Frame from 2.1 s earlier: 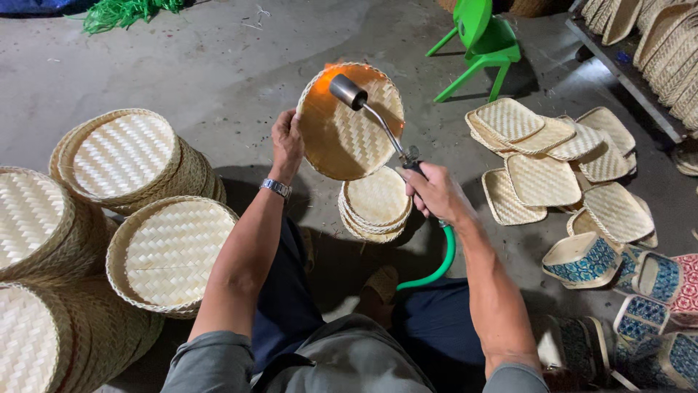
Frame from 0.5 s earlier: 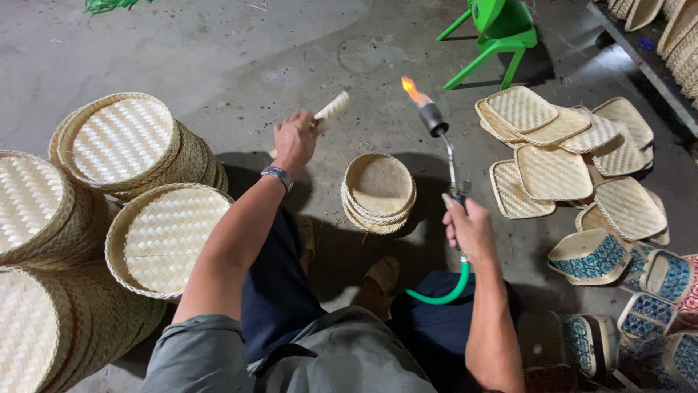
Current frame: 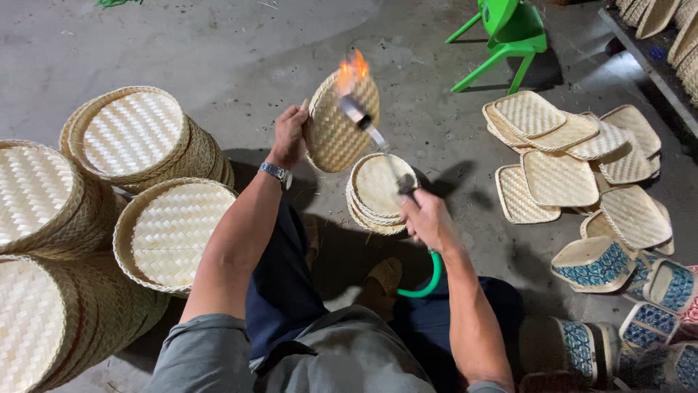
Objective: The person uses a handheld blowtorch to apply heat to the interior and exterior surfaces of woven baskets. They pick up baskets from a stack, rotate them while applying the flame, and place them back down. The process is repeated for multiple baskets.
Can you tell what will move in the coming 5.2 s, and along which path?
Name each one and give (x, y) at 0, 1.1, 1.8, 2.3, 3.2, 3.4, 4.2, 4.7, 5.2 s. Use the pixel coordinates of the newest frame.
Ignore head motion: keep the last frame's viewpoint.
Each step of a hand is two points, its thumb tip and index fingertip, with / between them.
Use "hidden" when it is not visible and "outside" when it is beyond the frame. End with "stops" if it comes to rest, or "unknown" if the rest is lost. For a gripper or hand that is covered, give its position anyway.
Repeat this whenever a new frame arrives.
blowtorch with green hose: (384, 151) (402, 165) (391, 150) (430, 149) (428, 148) (437, 146) (425, 139) (382, 152) (431, 158)
round woven basket: (340, 120) (314, 68) (326, 71) (332, 71) (343, 99) (345, 105) (351, 112) (351, 98) (343, 85)
left hand: (304, 106)/(308, 114) (265, 95)/(269, 84) (268, 93)/(273, 88) (271, 90)/(276, 87) (290, 92)/(296, 98) (295, 93)/(301, 100) (312, 99)/(318, 106) (302, 97)/(309, 94) (287, 90)/(295, 86)
right hand: (400, 198)/(402, 209) (408, 213)/(410, 225) (416, 197)/(419, 211) (435, 196)/(434, 207) (441, 191)/(436, 200) (441, 189)/(439, 202) (434, 181)/(436, 197) (408, 195)/(417, 214) (437, 194)/(444, 214)

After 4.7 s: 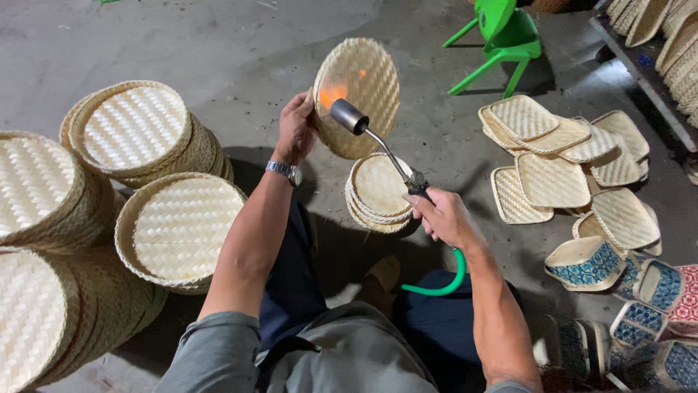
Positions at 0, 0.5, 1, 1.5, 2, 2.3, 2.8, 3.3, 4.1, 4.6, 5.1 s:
blowtorch with green hose: (388, 152) (436, 160) (453, 143) (448, 136) (460, 151) (407, 144) (419, 155) (446, 157) (446, 161) (454, 155) (465, 133)
round woven basket: (357, 98) (350, 85) (359, 103) (355, 118) (362, 103) (353, 112) (343, 118) (256, 80) (128, 116) (121, 118) (121, 118)
left hand: (308, 95)/(315, 92) (294, 87)/(302, 83) (318, 95)/(326, 95) (325, 102)/(333, 104) (313, 96)/(321, 95) (325, 97)/(335, 93) (322, 100)/(330, 96) (282, 125)/(281, 118) (160, 153)/(172, 147) (202, 140)/(187, 120) (370, 140)/(364, 129)
right hand: (412, 196)/(420, 214) (440, 196)/(446, 215) (454, 183)/(456, 202) (458, 172)/(464, 194) (464, 193)/(463, 206) (433, 191)/(439, 210) (437, 194)/(444, 214) (451, 194)/(454, 209) (454, 203)/(458, 220) (456, 195)/(457, 210) (454, 174)/(461, 183)

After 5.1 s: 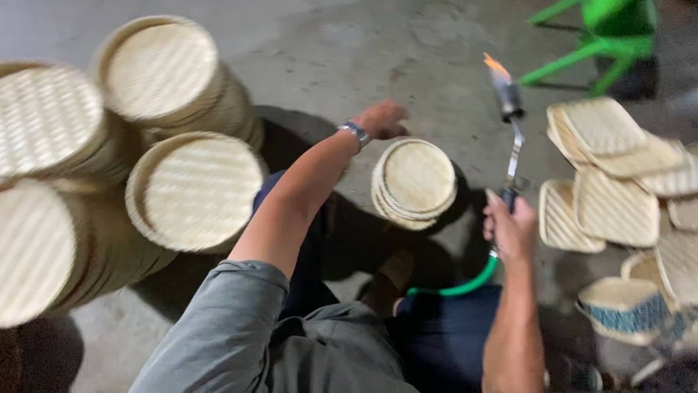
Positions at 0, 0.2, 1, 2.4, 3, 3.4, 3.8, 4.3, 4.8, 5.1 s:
blowtorch with green hose: (515, 153) (513, 158) (502, 155) (487, 166) (431, 186) (458, 170) (453, 162) (448, 169) (485, 158) (487, 164)
round woven basket: (418, 176) (418, 176) (408, 196) (406, 139) (398, 33) (388, 42) (389, 48) (390, 45) (391, 54) (390, 70)
left hand: (406, 134)/(402, 120) (398, 166)/(392, 150) (385, 179)/(375, 181) (374, 150)/(375, 144) (345, 62)/(342, 51) (337, 61)/(332, 59) (338, 64)/(333, 61) (336, 59)/(331, 54) (335, 66)/(332, 59) (337, 72)/(333, 64)
right hand: (491, 197)/(496, 207) (489, 197)/(490, 208) (480, 200)/(485, 212) (471, 209)/(471, 220) (433, 231)/(436, 241) (446, 221)/(448, 229) (454, 211)/(454, 218) (449, 219)/(452, 230) (473, 207)/(479, 225) (478, 205)/(484, 224)

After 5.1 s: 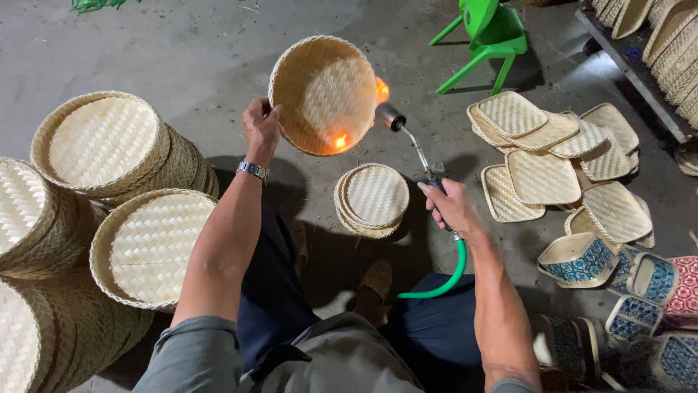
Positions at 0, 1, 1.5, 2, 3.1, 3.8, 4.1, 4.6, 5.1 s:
blowtorch with green hose: (420, 152) (418, 139) (406, 132) (407, 131) (457, 123) (448, 129) (459, 134) (374, 175) (397, 153)
round woven basket: (324, 96) (329, 116) (330, 126) (330, 130) (365, 101) (380, 177) (365, 170) (345, 98) (324, 69)
left hand: (278, 106)/(273, 101) (280, 112)/(280, 103) (289, 112)/(291, 104) (295, 113)/(298, 103) (311, 121)/(312, 117) (337, 132)/(343, 125) (325, 135)/(332, 132) (300, 106)/(301, 103) (280, 96)/(279, 89)
right hand: (423, 187)/(432, 202) (422, 178)/(431, 194) (421, 171)/(428, 188) (415, 173)/(424, 190) (423, 167)/(430, 180) (432, 182)/(442, 183) (441, 178)/(444, 191) (393, 213)/(399, 225) (399, 194)/(403, 206)

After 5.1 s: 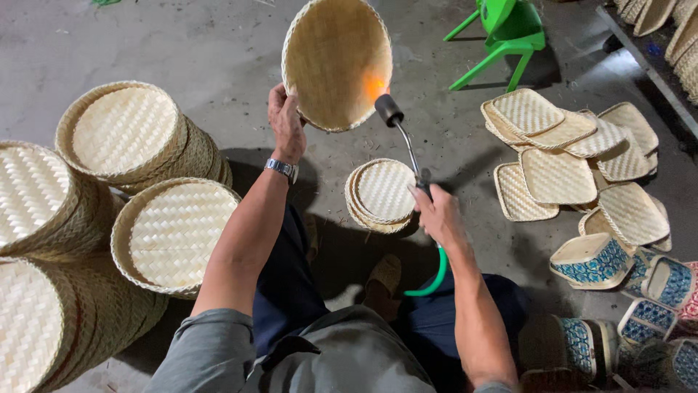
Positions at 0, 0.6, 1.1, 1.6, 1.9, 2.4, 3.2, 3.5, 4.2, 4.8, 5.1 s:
blowtorch with green hose: (410, 148) (385, 167) (413, 149) (433, 147) (438, 144) (430, 167) (413, 147) (441, 168) (443, 178) (407, 170) (415, 157)
round woven basket: (337, 63) (326, 57) (328, 57) (335, 78) (337, 89) (340, 99) (350, 127) (309, 135) (334, 157) (336, 129) (346, 119)
left hand: (293, 91)/(291, 83) (281, 90)/(279, 82) (280, 90)/(281, 86) (284, 93)/(286, 89) (286, 98)/(288, 93) (288, 99)/(291, 95) (322, 106)/(324, 96) (324, 125)/(339, 110) (333, 136)/(333, 128) (329, 127)/(332, 112) (316, 112)/(328, 102)
right hand: (411, 190)/(415, 202) (402, 203)/(407, 216) (421, 189)/(426, 203) (437, 187)/(443, 204) (441, 185)/(447, 203) (437, 196)/(442, 216) (426, 193)/(428, 211) (442, 207)/(443, 225) (438, 211)/(438, 230) (421, 212)/(420, 224) (422, 207)/(420, 215)

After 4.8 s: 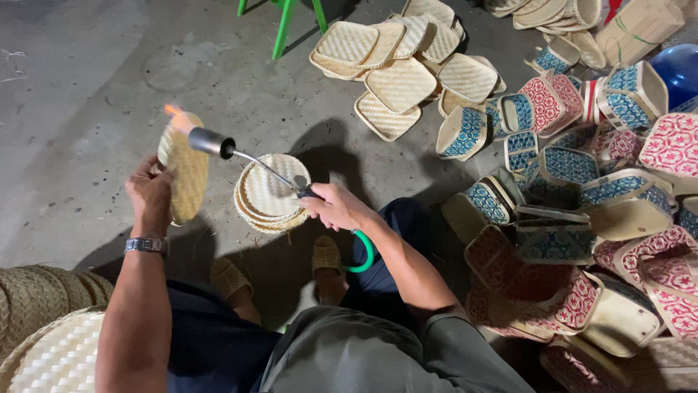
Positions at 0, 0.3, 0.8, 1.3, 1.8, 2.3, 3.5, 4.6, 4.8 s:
blowtorch with green hose: (267, 168) (266, 152) (277, 132) (254, 167) (317, 59) (307, 61) (300, 69) (241, 142) (267, 123)
round woven basket: (182, 168) (184, 153) (175, 143) (170, 130) (176, 138) (175, 140) (173, 140) (175, 134) (178, 130)
left hand: (173, 170)/(166, 153) (144, 165)/(152, 147) (129, 156)/(144, 144) (116, 150)/(146, 141) (115, 159)/(143, 147) (115, 160)/(141, 150) (120, 158)/(142, 148) (119, 155)/(146, 146) (124, 154)/(143, 153)
right hand: (304, 197)/(312, 206) (302, 192)/(307, 199) (302, 179)/(313, 186) (296, 194)/(307, 200) (328, 114)/(333, 127) (321, 120)/(327, 129) (317, 133)/(323, 141) (288, 177)/(302, 186) (293, 162)/(306, 173)

